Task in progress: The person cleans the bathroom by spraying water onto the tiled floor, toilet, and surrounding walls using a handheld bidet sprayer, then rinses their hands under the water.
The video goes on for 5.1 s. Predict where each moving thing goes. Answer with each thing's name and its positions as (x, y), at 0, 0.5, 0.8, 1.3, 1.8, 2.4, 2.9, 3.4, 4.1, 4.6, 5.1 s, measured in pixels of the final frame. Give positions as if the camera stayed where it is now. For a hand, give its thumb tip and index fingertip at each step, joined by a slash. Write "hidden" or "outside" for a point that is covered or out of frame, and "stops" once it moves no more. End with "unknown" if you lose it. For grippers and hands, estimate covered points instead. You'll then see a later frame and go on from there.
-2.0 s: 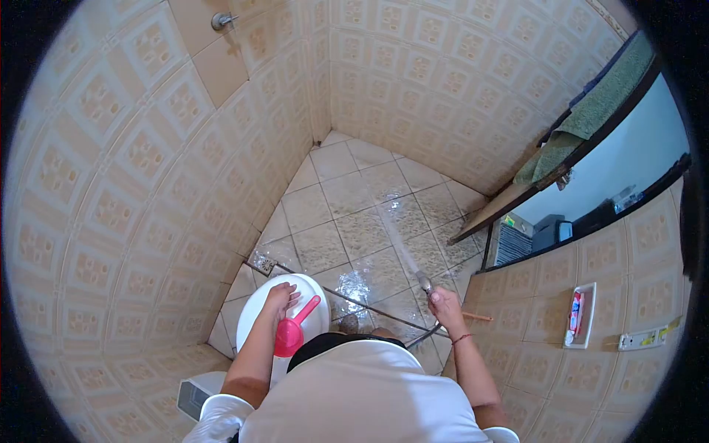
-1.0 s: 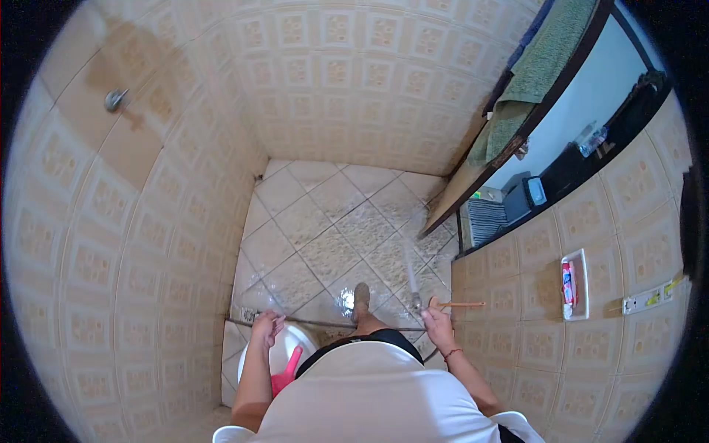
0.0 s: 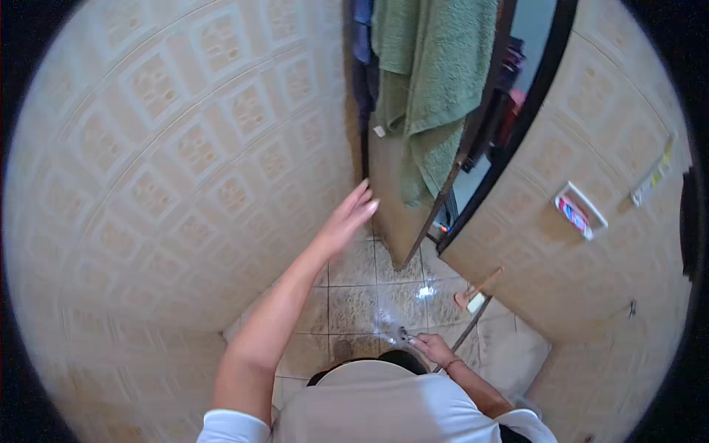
chrome handheld bidet sprayer: (408, 337) (386, 382) (378, 375) (398, 408) (347, 417) (406, 388) (474, 427) (513, 440) (532, 413) (512, 348) (502, 330)
bathroom door draped with towels: (415, 155) (419, 138) (431, 125) (431, 134) stops
left hand: (372, 209)/(364, 188) (479, 173)/(449, 151) (470, 209)/(456, 180) (312, 305)/(311, 303) (266, 334)/(268, 331) (399, 391)/(406, 397) (478, 427)/(477, 431) outside (541, 413)/(525, 411) (507, 321)/(495, 300) (481, 177)/(454, 152)
right hand: (413, 342)/(418, 348) (393, 388)/(399, 392) (382, 384)/(389, 386) (395, 414)/(400, 418) (349, 423)/(358, 426) (391, 401)/(402, 399) (479, 439)/(475, 437) (526, 433)/(521, 433) (524, 421)/(521, 414) (513, 361)/(508, 364) (506, 340)/(496, 349)

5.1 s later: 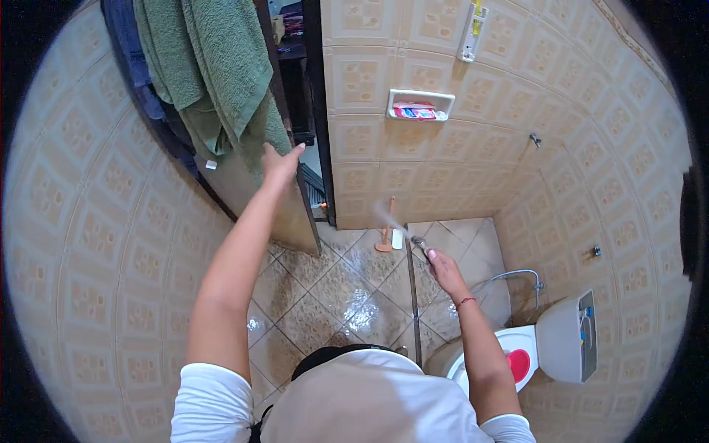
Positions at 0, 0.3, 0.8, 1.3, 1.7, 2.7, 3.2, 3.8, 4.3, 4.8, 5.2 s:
chrome handheld bidet sprayer: (422, 247) (419, 272) (435, 303) (448, 336) (434, 340) (417, 363) (450, 335) (456, 323) (421, 323) (402, 289) (452, 283)
left hand: (299, 147)/(266, 144) (310, 149)/(307, 118) (297, 165)/(305, 130) (271, 372)/(250, 351) outside/(250, 438) outside/(273, 442) (288, 415)/(269, 405) (244, 304)/(233, 283) (280, 182)/(266, 161) unknown
right hand: (433, 251)/(431, 264) (431, 274)/(430, 288) (445, 301)/(445, 316) (459, 333)/(457, 346) (443, 337)/(436, 353) (430, 357)/(430, 366) (462, 340)/(456, 349) (452, 331)/(449, 333) (421, 329)/(424, 335) (395, 295)/(402, 304) (447, 282)/(440, 295)

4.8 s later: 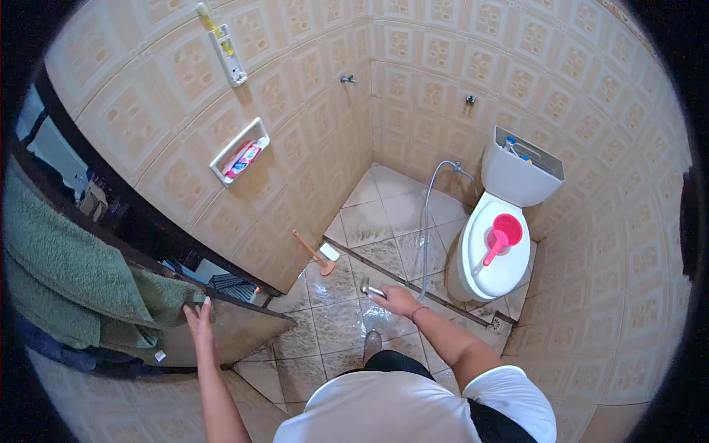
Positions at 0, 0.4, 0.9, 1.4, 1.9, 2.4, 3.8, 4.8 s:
chrome handheld bidet sprayer: (371, 289) (398, 244) (362, 240) (363, 255) (425, 356) (440, 374) (536, 328) (545, 332)
bathroom door draped with towels: (161, 309) (159, 308) (173, 289) (176, 284) (187, 273) (202, 274) (187, 274) (164, 282)
right hand: (372, 299)/(384, 297) (394, 248)/(400, 260) (363, 244)/(367, 258) (361, 262)/(355, 270) (426, 361)/(416, 347) (440, 380)/(433, 363) (538, 336)/(521, 325) (548, 337)/(532, 329)

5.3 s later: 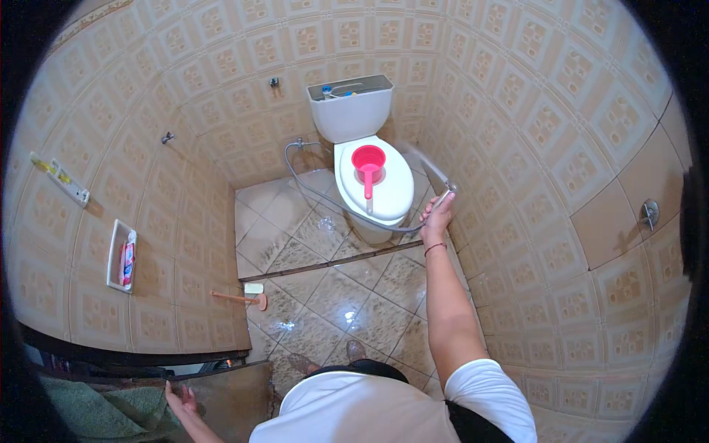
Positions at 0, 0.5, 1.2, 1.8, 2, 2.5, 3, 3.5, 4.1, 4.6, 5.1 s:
chrome handheld bidet sprayer: (446, 194) (441, 181) (306, 258) (253, 310) (251, 312) (229, 293) (267, 279) (272, 306) (311, 302) (293, 292) (274, 268)
bathroom door draped with towels: (155, 413) (158, 416) (170, 428) (166, 429) (168, 432) (165, 428) stops
right hand: (452, 195)/(433, 203) (448, 183)/(430, 192) (310, 256)/(322, 256) (258, 313)/(262, 302) (255, 312)/(260, 301) (233, 297)/(242, 287) (268, 287)/(279, 280) (275, 311)/(282, 303) (307, 307)/(322, 296) (292, 296)/(305, 287) (274, 275)/(287, 269)

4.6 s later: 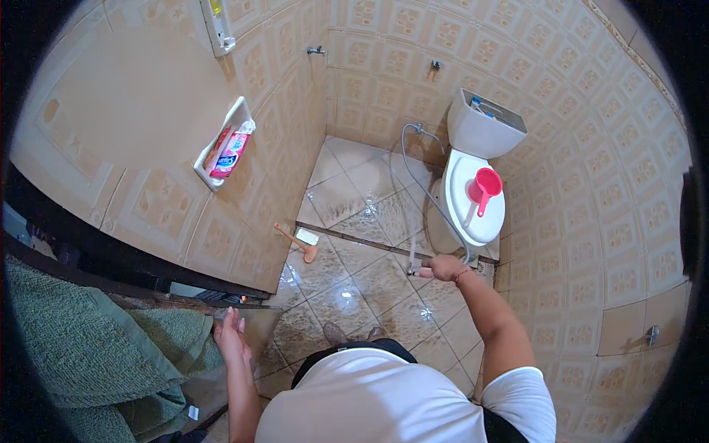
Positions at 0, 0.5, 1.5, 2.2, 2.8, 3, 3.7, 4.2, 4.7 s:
chrome handheld bidet sprayer: (417, 271) (413, 242) (417, 240) (439, 245) (424, 302) (428, 308) (447, 324) (468, 259) (471, 236)
left hand: (230, 311)/(226, 308) (231, 311)/(226, 309) (217, 313)/(216, 316) (220, 300)/(212, 307) (282, 434)/(268, 434) outside outside (443, 425)/(439, 425) (446, 412)/(440, 412)
right hand: (420, 275)/(427, 271) (414, 249)/(421, 248) (426, 246)/(429, 242) (445, 252)/(448, 248) (436, 305)/(434, 294) (441, 315)/(438, 303) (459, 320)/(458, 312) (475, 256)/(474, 250) (479, 233)/(479, 229)

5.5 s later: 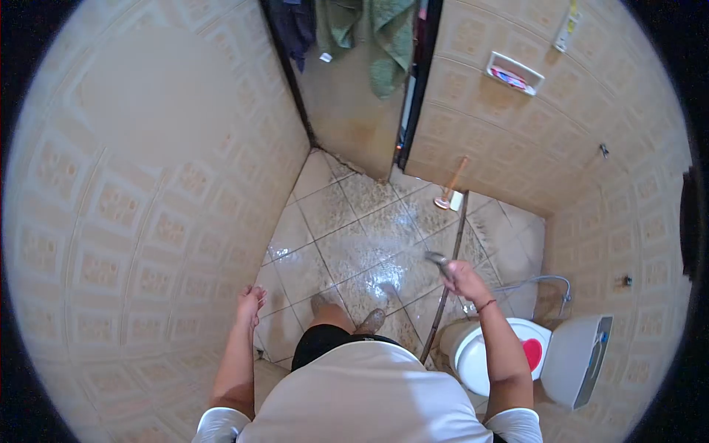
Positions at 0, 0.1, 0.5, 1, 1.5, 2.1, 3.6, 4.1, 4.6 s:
chrome handheld bidet sprayer: (441, 262) (448, 250) (445, 255) (466, 246) (455, 268) (438, 278) (445, 274) (437, 284) (420, 292)
left hand: (259, 287)/(258, 286) (254, 293)/(254, 292) (246, 302)/(244, 301) (244, 302)/(244, 302) (233, 305)/(232, 304) (209, 336)/(209, 335) (247, 302)/(248, 301) (213, 237)/(213, 236) (243, 200)/(243, 200)
right hand: (445, 269)/(447, 287) (455, 254)/(452, 276) (456, 250)/(450, 278) (480, 241)/(462, 259) (467, 264)/(452, 286) (448, 276)/(439, 300) (454, 271)/(457, 287) (435, 287)/(435, 300) (420, 289)/(426, 303)

